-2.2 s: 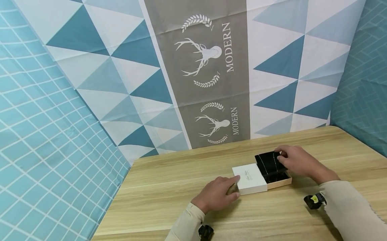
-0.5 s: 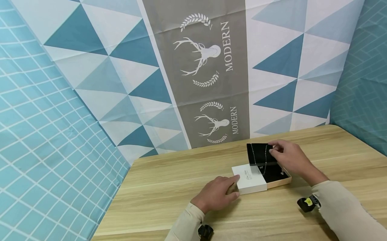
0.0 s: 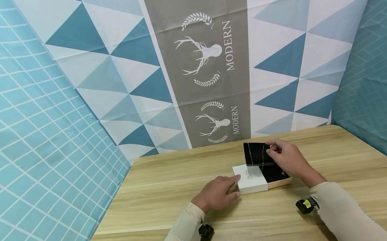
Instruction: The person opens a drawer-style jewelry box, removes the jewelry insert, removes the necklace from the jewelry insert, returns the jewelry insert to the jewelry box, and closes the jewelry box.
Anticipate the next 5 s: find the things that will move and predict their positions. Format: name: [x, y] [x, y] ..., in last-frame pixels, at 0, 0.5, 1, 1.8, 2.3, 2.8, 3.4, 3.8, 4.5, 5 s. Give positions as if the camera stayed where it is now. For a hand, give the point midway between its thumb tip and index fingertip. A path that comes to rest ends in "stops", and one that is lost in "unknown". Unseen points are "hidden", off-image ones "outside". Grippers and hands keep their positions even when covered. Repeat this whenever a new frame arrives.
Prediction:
black velvet jewelry insert: [259, 155] [256, 153] [253, 155] [249, 156] [246, 157] [244, 159] [240, 161] [239, 162] stops
thin silver necklace: [257, 164] [253, 163] [251, 165] [247, 167] [245, 167] [243, 168] [240, 170] [239, 170] [237, 170] [235, 170]
right hand: [265, 147] [262, 147] [259, 149] [255, 150] [253, 150] [250, 152] [246, 155] [246, 155] stops

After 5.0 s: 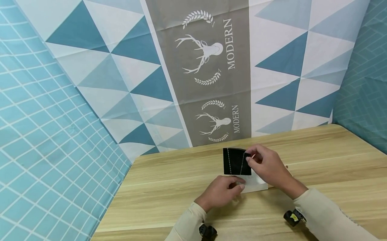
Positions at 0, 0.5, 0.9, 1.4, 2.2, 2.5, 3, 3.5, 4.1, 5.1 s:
black velvet jewelry insert: [237, 161] [237, 161] [236, 162] [237, 163] [237, 165] [237, 165] [237, 167] [236, 168] [237, 173] [238, 180]
left hand: [243, 186] [243, 187] [243, 188] [240, 191] [239, 189] [237, 187] [235, 182] [234, 179] [232, 172] [230, 171]
right hand: [245, 157] [245, 158] [245, 158] [245, 159] [244, 160] [243, 161] [244, 162] [242, 163] [241, 166] [240, 169]

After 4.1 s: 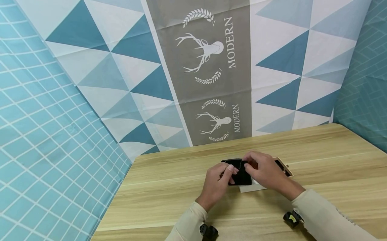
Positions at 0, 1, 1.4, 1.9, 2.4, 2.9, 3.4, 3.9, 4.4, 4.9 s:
black velvet jewelry insert: [238, 172] [238, 179] [238, 182] [238, 185] [237, 189] [237, 189] stops
left hand: [232, 172] [230, 170] [229, 171] [229, 171] [230, 170] [230, 170] [229, 170] [228, 170] [226, 169] [224, 168]
right hand: [241, 165] [240, 169] [239, 171] [238, 173] [237, 177] [237, 177] [237, 179] stops

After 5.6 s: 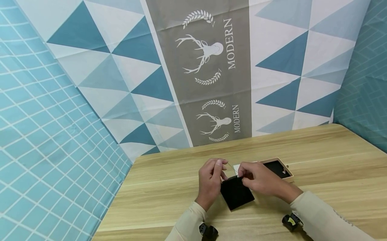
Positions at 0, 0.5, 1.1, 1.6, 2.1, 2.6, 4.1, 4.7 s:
thin silver necklace: [229, 169] [227, 168] [225, 169] [222, 169] [220, 170] [217, 168] [203, 169] [201, 172]
left hand: [220, 166] [219, 166] [217, 163] [214, 161] [211, 159] [206, 157] [191, 154] [191, 154]

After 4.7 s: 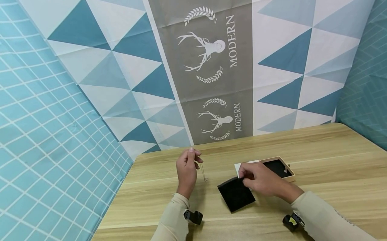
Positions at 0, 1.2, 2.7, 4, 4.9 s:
left hand: [193, 152] [192, 155] [194, 158] [200, 162] [203, 168]

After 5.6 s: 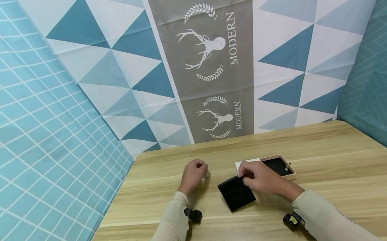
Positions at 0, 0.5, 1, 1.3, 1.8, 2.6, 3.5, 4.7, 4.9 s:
black velvet jewelry insert: [236, 193] [236, 193] [236, 193] [236, 193] [237, 192] [236, 191] [237, 188] [241, 182] [242, 181]
right hand: [241, 181] [241, 181] [241, 180] [240, 180] [240, 180] [242, 179] [243, 175] [245, 169] [246, 168]

